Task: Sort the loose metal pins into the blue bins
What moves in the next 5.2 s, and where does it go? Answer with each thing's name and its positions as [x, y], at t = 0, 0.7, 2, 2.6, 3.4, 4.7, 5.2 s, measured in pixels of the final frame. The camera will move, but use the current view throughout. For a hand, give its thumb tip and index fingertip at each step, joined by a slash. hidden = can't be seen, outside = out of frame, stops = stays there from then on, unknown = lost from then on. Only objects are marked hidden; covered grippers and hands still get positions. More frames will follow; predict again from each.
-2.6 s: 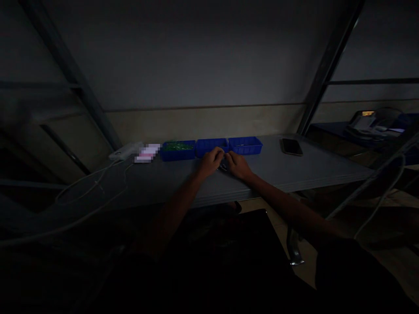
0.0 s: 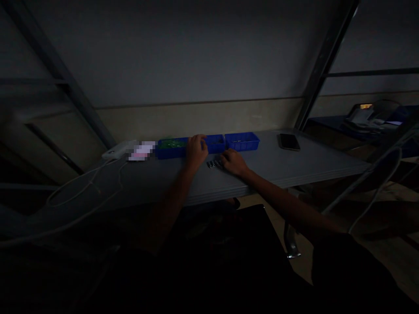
left hand: [205, 146]/[207, 140] [214, 156]/[212, 152] [211, 156]/[211, 157] [214, 159]/[213, 156] [214, 157]/[212, 161] [212, 155]/[213, 159] [212, 155]/[208, 164]

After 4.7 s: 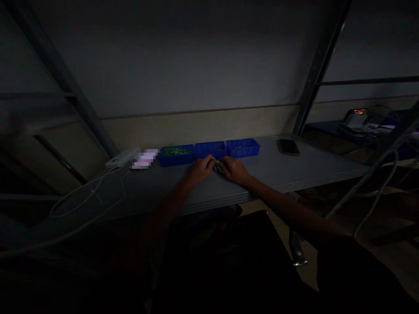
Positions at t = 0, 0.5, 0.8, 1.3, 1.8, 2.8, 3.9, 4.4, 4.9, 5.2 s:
left hand: [216, 161]/[216, 164] [215, 161]/[211, 170] [214, 160]/[209, 171] [216, 162]/[212, 172] [217, 164]/[217, 163] [216, 162]/[213, 170] [216, 162]/[215, 166] [218, 168]/[217, 163] [215, 163]/[213, 170] [216, 163]/[213, 171]

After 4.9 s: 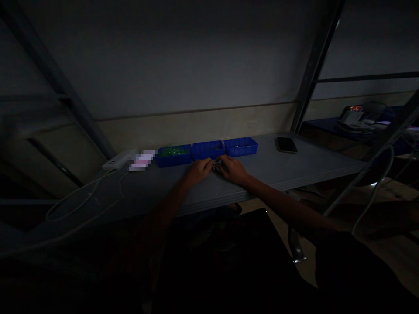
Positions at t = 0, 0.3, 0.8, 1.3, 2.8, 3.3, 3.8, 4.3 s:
small metal pin: [216, 162] [215, 166] [216, 162] [216, 161] [217, 162] [217, 161] [222, 154] hidden
left hand: [213, 162]/[211, 170] [214, 162]/[211, 171] [215, 164]/[215, 164] [215, 163]/[216, 160] [214, 162]/[215, 163] [215, 163]/[216, 162] [216, 170]/[217, 166] [212, 169]/[211, 169]
right hand: [218, 166]/[216, 162] [216, 170]/[217, 167] [217, 165]/[218, 164] [218, 164]/[218, 164] [217, 165]/[217, 163] [218, 163]/[219, 165] [223, 155]/[224, 153] [222, 147]/[223, 145]

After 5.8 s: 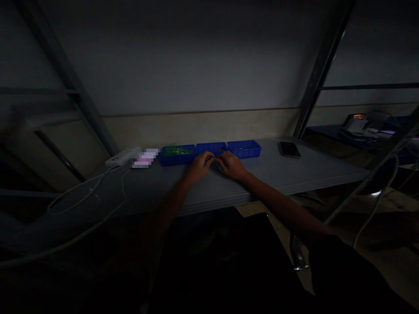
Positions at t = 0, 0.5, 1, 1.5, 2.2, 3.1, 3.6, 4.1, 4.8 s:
small metal pin: [216, 158] [216, 156] [215, 159] [215, 159] [216, 157] [216, 160] [215, 159] [228, 148] [226, 149]
left hand: [213, 160]/[214, 158] [214, 160]/[215, 156] [213, 158]/[215, 160] [212, 158]/[214, 163] [214, 159]/[215, 158] [217, 163]/[215, 161] [212, 156]/[211, 165] [217, 169]/[221, 165] [218, 171]/[218, 171]
right hand: [216, 161]/[216, 161] [217, 159]/[217, 161] [215, 161]/[216, 161] [215, 162]/[215, 158] [217, 158]/[217, 161] [218, 157]/[218, 162] [215, 162]/[216, 162] [228, 151]/[228, 151] [227, 150]/[229, 149]

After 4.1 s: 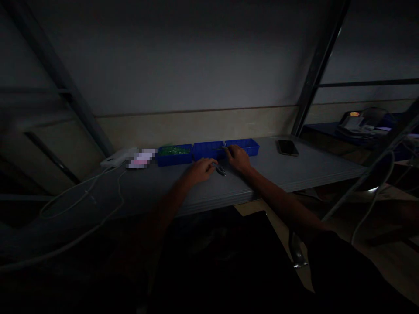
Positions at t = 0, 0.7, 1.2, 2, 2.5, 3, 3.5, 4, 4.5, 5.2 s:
left hand: [215, 168]/[218, 165] [216, 171]/[216, 170] [212, 162]/[214, 162] [211, 162]/[212, 161] [209, 158]/[210, 157] [210, 158]/[210, 154] [210, 158]/[209, 156] [212, 159]/[212, 158] [211, 157]/[209, 163] [212, 159]/[212, 162]
right hand: [225, 150]/[226, 151] [224, 149]/[227, 148] [224, 153]/[224, 148] [223, 157]/[223, 147] [212, 167]/[211, 159] [213, 163]/[212, 160] [212, 164]/[210, 161] [215, 159]/[215, 162] [213, 161]/[215, 160] [214, 160]/[214, 158]

